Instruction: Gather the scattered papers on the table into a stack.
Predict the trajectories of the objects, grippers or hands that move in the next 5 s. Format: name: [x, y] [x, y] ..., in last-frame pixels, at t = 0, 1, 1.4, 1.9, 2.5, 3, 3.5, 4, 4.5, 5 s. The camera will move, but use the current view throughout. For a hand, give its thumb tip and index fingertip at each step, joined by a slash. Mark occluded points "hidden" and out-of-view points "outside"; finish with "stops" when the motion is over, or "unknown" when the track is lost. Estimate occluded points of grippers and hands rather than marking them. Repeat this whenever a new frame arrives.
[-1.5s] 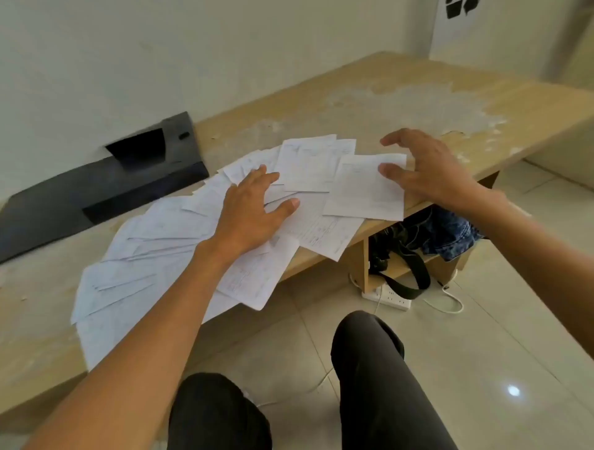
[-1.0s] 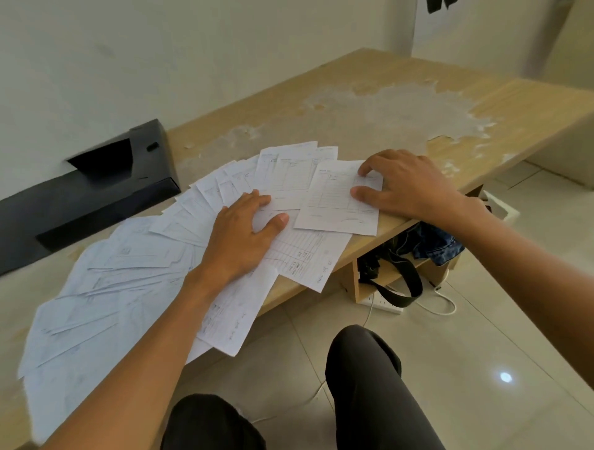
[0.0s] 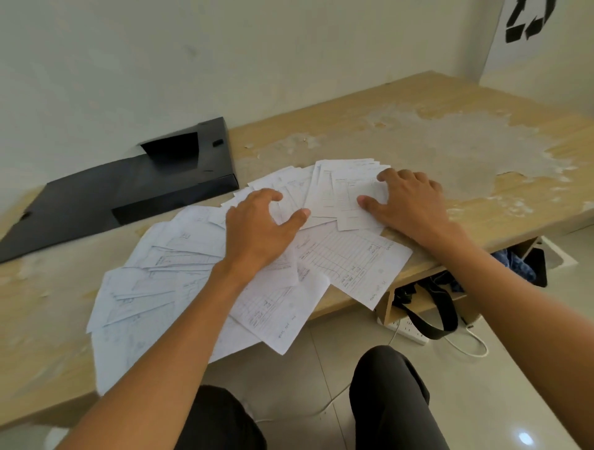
pile of white paper receipts: [269, 241] [263, 249] [263, 242] [258, 250] [253, 247] [247, 253] [250, 251] [239, 259] stops
left hand: [306, 205]/[281, 192] [286, 236]/[251, 203] [314, 246]/[296, 230] [355, 287]/[361, 279] [291, 292]/[295, 293] [375, 287]/[365, 243] [359, 266]/[333, 269] [360, 274]/[337, 271] [345, 271]/[322, 262] [341, 261]/[321, 238]
right hand: [361, 196]/[383, 175] [333, 172]/[345, 162] [333, 176]/[346, 166] [338, 170]/[347, 168] [344, 164]/[349, 172] [338, 171]/[346, 172] [335, 181]/[345, 172] [288, 204]/[301, 178] [282, 199]/[289, 173] [287, 208]/[292, 181]

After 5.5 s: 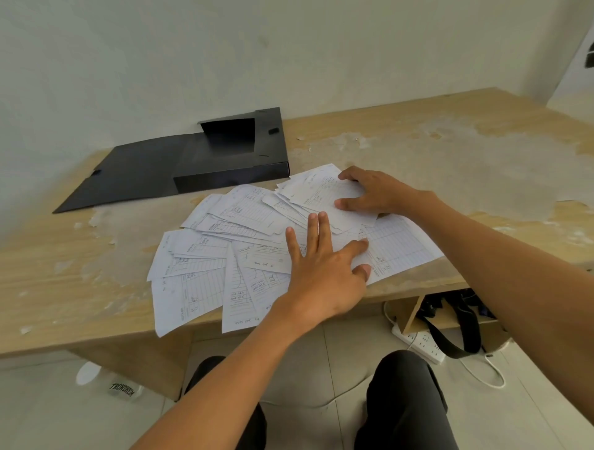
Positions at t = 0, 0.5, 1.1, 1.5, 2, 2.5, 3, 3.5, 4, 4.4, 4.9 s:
pile of white paper receipts: [283, 241] [286, 237] [275, 240] [277, 239] [280, 237] [270, 238] [278, 237] [274, 238] [273, 246] stops
left hand: [367, 259]/[366, 231] [355, 265]/[340, 229] [319, 280]/[289, 246] [316, 278]/[289, 240] [318, 265]/[305, 234] [338, 249]/[330, 222] [330, 255]/[313, 237] [330, 256]/[326, 235] [367, 267]/[348, 244] [373, 278]/[370, 258] [367, 281]/[345, 269]
right hand: [335, 204]/[340, 177] [332, 205]/[334, 177] [307, 207]/[314, 178] [304, 210]/[310, 181] [295, 193]/[308, 175] [296, 190]/[307, 174] [294, 202]/[301, 179] [286, 205]/[290, 181] [288, 201]/[296, 189] [293, 210]/[300, 198] [299, 210]/[305, 193]

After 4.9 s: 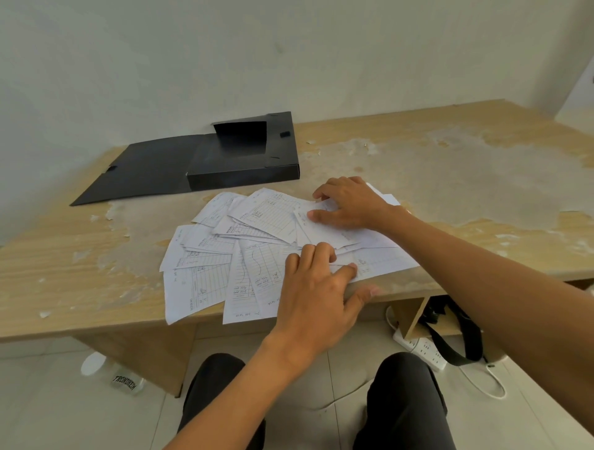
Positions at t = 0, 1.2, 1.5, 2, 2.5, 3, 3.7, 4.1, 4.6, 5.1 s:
left hand: [373, 280]/[352, 268] [310, 263]/[291, 250] [252, 227]/[215, 202] [261, 228]/[238, 202] [250, 236]/[247, 208] [264, 251]/[261, 213] [271, 247]/[263, 220] [265, 238]/[264, 222] [303, 300]/[283, 235] [267, 278]/[252, 227]
right hand: [308, 211]/[314, 195] [316, 218]/[321, 201] [312, 217]/[321, 202] [310, 207]/[320, 194] [290, 199]/[299, 185] [287, 201]/[297, 187] [372, 195]/[381, 194] [349, 213]/[362, 197] [339, 262]/[338, 217] [345, 257]/[344, 217]

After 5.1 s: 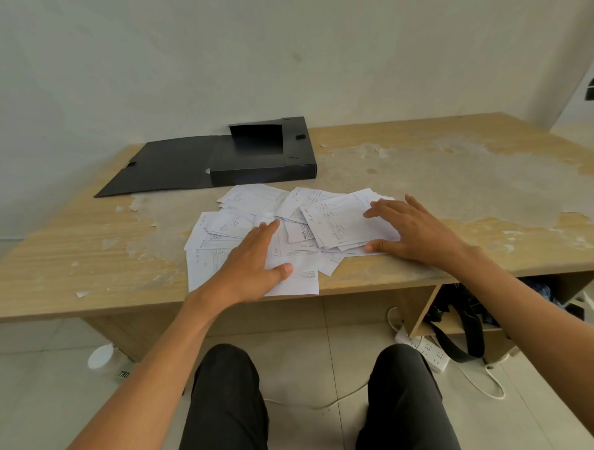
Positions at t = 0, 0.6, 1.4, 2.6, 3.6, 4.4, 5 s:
pile of white paper receipts: [297, 234] [297, 234] [297, 233] [289, 229] [295, 230] [305, 232] [320, 233]
left hand: [292, 265]/[278, 218] [329, 273]/[333, 255] [321, 261]/[320, 259] [326, 264]/[310, 248] [323, 266]/[316, 248] [324, 264]/[301, 222] [324, 263]/[307, 237]
right hand: [368, 246]/[363, 212] [371, 247]/[370, 211] [336, 266]/[331, 263] [326, 200]/[335, 178] [318, 203]/[327, 196] [321, 192]/[337, 191] [357, 179]/[381, 197]

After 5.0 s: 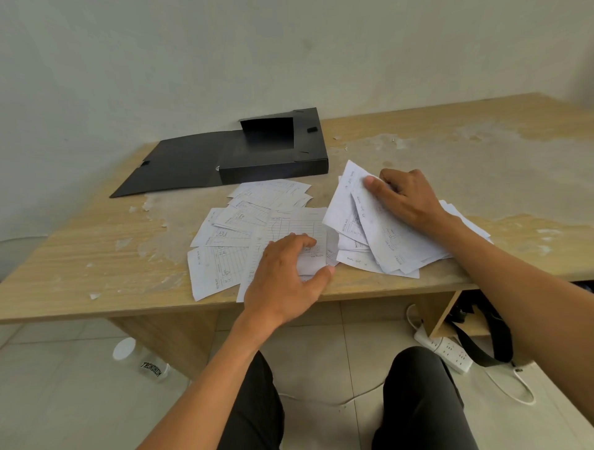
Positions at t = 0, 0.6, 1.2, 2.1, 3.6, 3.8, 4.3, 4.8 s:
pile of white paper receipts: [329, 234] [332, 235] [327, 235] [315, 236] [314, 234] [314, 236] [308, 236] [307, 237]
left hand: [333, 266]/[316, 238] [327, 254]/[312, 237] [300, 265]/[270, 225] [288, 256]/[242, 230] [281, 210]/[271, 185] [280, 216]/[259, 190] [231, 236]/[188, 210] [239, 205]/[197, 178]
right hand: [370, 175]/[396, 194] [353, 189]/[377, 204] [347, 196]/[370, 205] [323, 203]/[348, 208] [316, 202]/[336, 206] [316, 204]/[335, 205] stops

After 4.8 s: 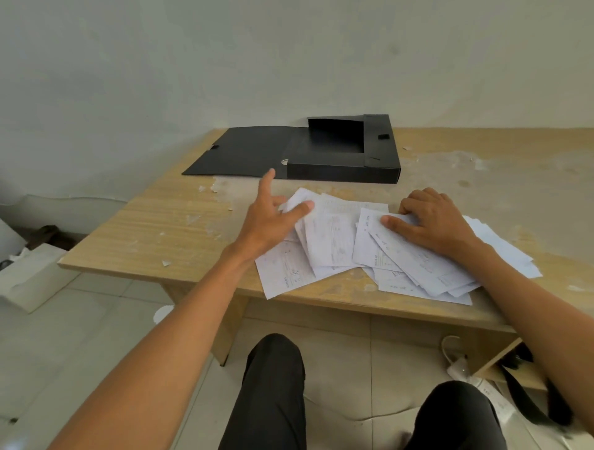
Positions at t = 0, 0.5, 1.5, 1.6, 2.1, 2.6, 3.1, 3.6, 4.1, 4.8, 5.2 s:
pile of white paper receipts: [373, 246] [375, 246] [369, 242] [368, 243] [366, 242] [356, 242] [352, 238] [344, 239] [361, 241] [367, 247] [367, 246]
left hand: [312, 202]/[273, 169] [301, 261]/[268, 208] [300, 272]/[271, 213] [300, 286]/[271, 217] [291, 307]/[283, 220] [282, 295]/[276, 224] [292, 263]/[271, 213] [295, 262]/[254, 212] [288, 261]/[254, 237] [288, 256]/[265, 229] [308, 268]/[271, 234]
right hand: [387, 218]/[406, 222] [389, 218]/[406, 221] [418, 195]/[431, 193] [447, 192]/[463, 194] [458, 213]/[471, 211] [454, 224]/[471, 228] [416, 238]/[448, 227] [369, 205]/[387, 189] [304, 208]/[317, 191] [304, 211]/[309, 194] [307, 213]/[315, 198]

